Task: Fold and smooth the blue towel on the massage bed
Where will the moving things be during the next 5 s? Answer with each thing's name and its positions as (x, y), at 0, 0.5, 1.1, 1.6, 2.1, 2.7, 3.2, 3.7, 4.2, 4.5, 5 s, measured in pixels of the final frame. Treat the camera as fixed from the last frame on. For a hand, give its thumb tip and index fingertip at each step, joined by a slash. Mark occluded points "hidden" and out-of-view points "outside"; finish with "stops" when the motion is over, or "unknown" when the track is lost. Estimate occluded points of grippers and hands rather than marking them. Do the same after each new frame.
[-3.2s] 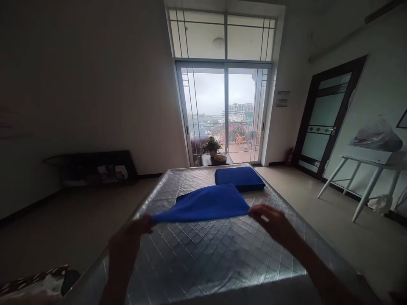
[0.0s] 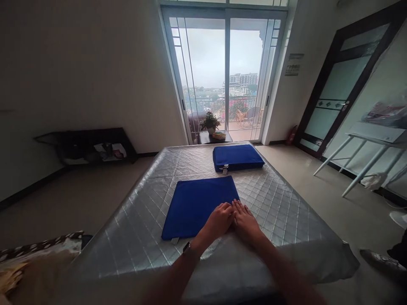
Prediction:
left hand: (236, 213)/(235, 213) (188, 228)/(181, 213) (187, 230)/(174, 215) (208, 215)/(199, 202) (219, 208)/(214, 197) (182, 215)/(183, 206) (182, 211)/(176, 203) (209, 198)/(202, 190) (228, 186)/(228, 180) (204, 187)/(198, 181) (192, 187)/(183, 182)
right hand: (233, 215)/(231, 203) (231, 214)/(232, 202) (227, 208)/(229, 198) (225, 200)/(229, 191) (227, 200)/(230, 190) (227, 198)/(229, 190) (222, 188)/(227, 181) (224, 186)/(227, 178) stops

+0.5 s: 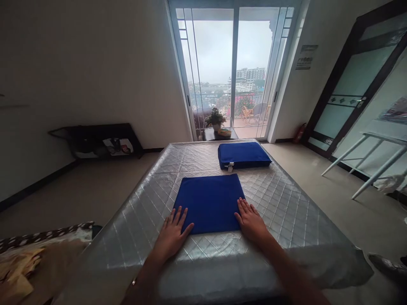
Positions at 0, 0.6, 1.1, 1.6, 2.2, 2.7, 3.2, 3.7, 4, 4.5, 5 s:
left hand: (193, 225)/(186, 209) (192, 227)/(180, 212) (213, 213)/(204, 200) (224, 206)/(219, 195) (187, 212)/(187, 203) (187, 208)/(181, 199) (214, 196)/(207, 187) (234, 184)/(234, 178) (209, 184)/(203, 178) (197, 184)/(188, 179) (196, 185)/(188, 178)
right hand: (236, 213)/(238, 201) (232, 207)/(235, 196) (231, 199)/(234, 189) (233, 198)/(235, 189) (233, 197)/(234, 188) (228, 186)/(232, 179) (230, 184)/(232, 176) (232, 185)/(231, 177) (232, 183)/(233, 176) stops

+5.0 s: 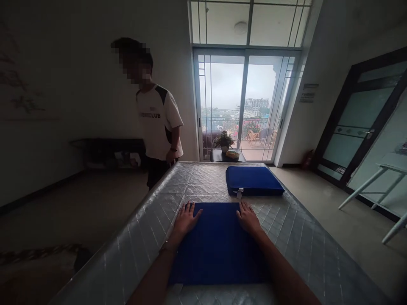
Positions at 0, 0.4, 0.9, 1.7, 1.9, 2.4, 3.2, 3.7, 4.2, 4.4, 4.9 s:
blue towel: (218, 240) (218, 240) (218, 240) (218, 240) (218, 240) (215, 237) (215, 246) outside (222, 263) (221, 251) (221, 245)
left hand: (201, 211)/(193, 202) (200, 211)/(192, 203) (236, 211)/(231, 204) (191, 205)/(189, 201) (187, 203)/(187, 201) (187, 202)/(188, 201) (170, 192)/(167, 189) unknown

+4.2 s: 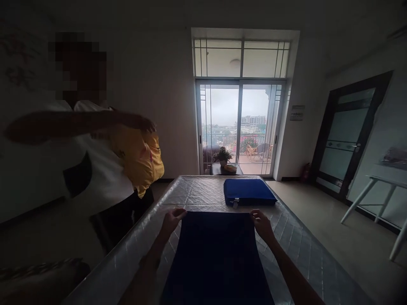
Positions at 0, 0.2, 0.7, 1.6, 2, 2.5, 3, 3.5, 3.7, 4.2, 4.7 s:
blue towel: (218, 261) (218, 254) (218, 252) (217, 252) (217, 252) (217, 252) (217, 252) (216, 251) (217, 249) stops
right hand: (251, 214)/(250, 215) (248, 214)/(243, 215) (247, 215)/(242, 213) (240, 225)/(241, 216) (238, 224)/(241, 215) (246, 220)/(245, 216) (247, 219)/(244, 216) (248, 215)/(244, 211) (246, 217)/(245, 212) (237, 221)/(240, 214) (240, 222)/(241, 214)

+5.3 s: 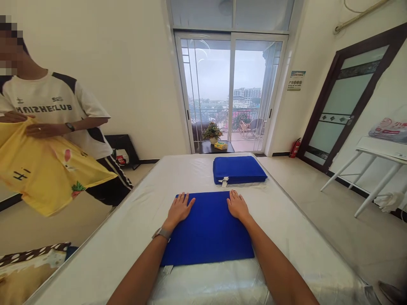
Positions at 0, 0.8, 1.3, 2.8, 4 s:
left hand: (195, 201)/(189, 194) (188, 201)/(180, 195) (228, 213)/(223, 202) (236, 236)/(235, 218) (241, 250)/(239, 227)
right hand: (228, 199)/(230, 191) (226, 205)/(230, 197) (228, 206)/(231, 197) (233, 230)/(235, 216) (236, 245)/(234, 228)

